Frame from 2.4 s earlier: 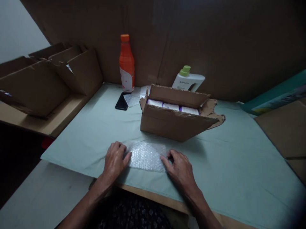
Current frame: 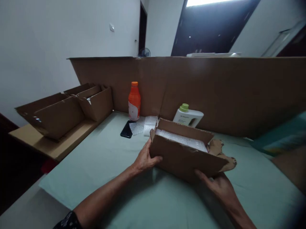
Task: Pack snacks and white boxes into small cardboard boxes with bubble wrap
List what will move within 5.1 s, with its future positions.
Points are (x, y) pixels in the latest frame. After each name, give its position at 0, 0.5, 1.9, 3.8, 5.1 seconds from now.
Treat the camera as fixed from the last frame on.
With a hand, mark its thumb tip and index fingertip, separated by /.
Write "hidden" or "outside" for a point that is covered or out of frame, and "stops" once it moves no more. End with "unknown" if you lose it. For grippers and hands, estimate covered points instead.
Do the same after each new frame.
cardboard box of white cartons: (184, 155) (144, 156) (73, 120) hidden (90, 127)
folded bubble wrap sheet: (182, 141) (143, 147) (66, 113) hidden hidden
left hand: (164, 160)/(157, 139) (124, 172)/(118, 157) (68, 139)/(57, 133) (149, 184)/(152, 172) unknown
right hand: (197, 169)/(199, 166) (163, 170)/(165, 160) (85, 133)/(88, 121) (294, 195)/(282, 188) (167, 133)/(160, 127)

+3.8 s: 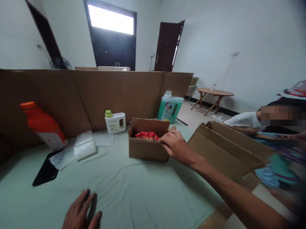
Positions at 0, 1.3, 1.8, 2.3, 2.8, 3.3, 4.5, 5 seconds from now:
cardboard box of red snack bags: (149, 141) hidden (104, 192) (102, 172) (100, 154) (102, 141) stops
bubble wrap strip: (85, 145) (85, 145) (127, 137) (134, 157) (134, 157) (122, 200) (119, 222) outside
right hand: (162, 143)/(158, 143) (99, 142)/(91, 140) (126, 135)/(123, 131) (147, 180)/(136, 164) (131, 160)/(128, 150) outside/(125, 214) (129, 170)/(127, 170) (113, 183)/(108, 177)

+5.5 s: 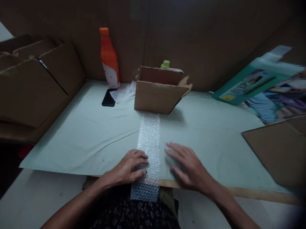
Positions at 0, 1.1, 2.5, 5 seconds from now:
cardboard box of red snack bags: (159, 92) (159, 92) (159, 92) (160, 122)
bubble wrap strip: (148, 156) (148, 141) (147, 151) hidden
left hand: (145, 171)/(150, 165) (141, 162)/(143, 150) (140, 154)/(142, 145) (160, 132)/(164, 131)
right hand: (171, 161)/(162, 149) (156, 166)/(150, 161) (155, 163)/(153, 154) unknown

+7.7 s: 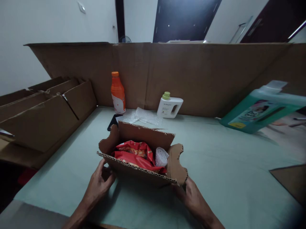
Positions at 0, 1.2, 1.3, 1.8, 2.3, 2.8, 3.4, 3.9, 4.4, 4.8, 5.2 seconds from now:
cardboard box of red snack bags: (141, 159) (104, 152) (101, 151) (72, 127) (78, 114) (88, 102) (90, 103) stops
bubble wrap strip: (162, 156) (124, 161) (121, 161) hidden hidden hidden hidden hidden hidden hidden hidden
cardboard box of red and pink snack packets: (293, 181) (293, 181) (293, 181) (293, 181) (293, 181) (293, 181) (293, 181) (293, 181) outside (189, 156) (186, 151)
left hand: (114, 171)/(111, 161) (107, 187)/(100, 162) (99, 194)/(91, 169) (75, 145)/(74, 138) (92, 137)/(87, 137) (94, 118)/(91, 118) (99, 147)/(99, 141) unknown

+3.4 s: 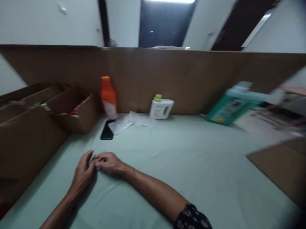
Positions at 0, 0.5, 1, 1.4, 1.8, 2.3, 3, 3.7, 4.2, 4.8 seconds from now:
cardboard box of red and pink snack packets: (282, 169) (282, 169) (291, 173) (189, 157) (183, 150) (186, 133) stops
long bubble wrap strip: hidden (123, 123) (123, 123) (123, 123) (123, 123) (123, 123) (137, 113) (146, 188) (144, 185) (146, 191)
short bubble wrap strip: (119, 125) (119, 125) (119, 125) (119, 125) (119, 125) (119, 125) (119, 125) (119, 125) (119, 125) (129, 121)
right hand: (93, 165)/(92, 168) (275, 154)/(274, 156) (273, 163)/(269, 159) (245, 166)/(238, 157) (193, 174)/(191, 158) (194, 150)/(194, 147) (194, 151)/(195, 149) (198, 174)/(194, 164) (168, 202)/(162, 194) (172, 195)/(166, 190)

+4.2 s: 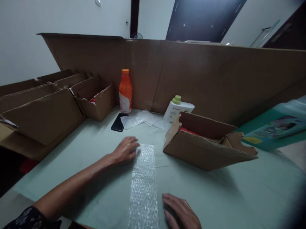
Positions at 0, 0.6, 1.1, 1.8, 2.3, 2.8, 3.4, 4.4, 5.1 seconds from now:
long bubble wrap strip: (143, 186) (144, 193) (144, 193) (144, 193) (147, 197) (148, 202) (148, 200) (146, 186) (145, 172)
short bubble wrap strip: (131, 120) (143, 119) (154, 148) (145, 154) (144, 168) (145, 170) (149, 172) (147, 175) (146, 165)
left hand: (132, 150)/(139, 145) (137, 125)/(136, 125) (155, 167)/(153, 159) (146, 136)/(143, 135) (136, 148)/(133, 150) (136, 152)/(136, 148) (137, 159)/(137, 146) (134, 194)/(144, 175) (137, 183)/(140, 164)
right hand: (167, 213)/(161, 203) (172, 208)/(166, 200) (174, 206)/(168, 199) (155, 169)/(150, 168) (160, 183)/(150, 180) (170, 217)/(160, 205) outside (159, 216)/(152, 213) (152, 200)/(145, 191)

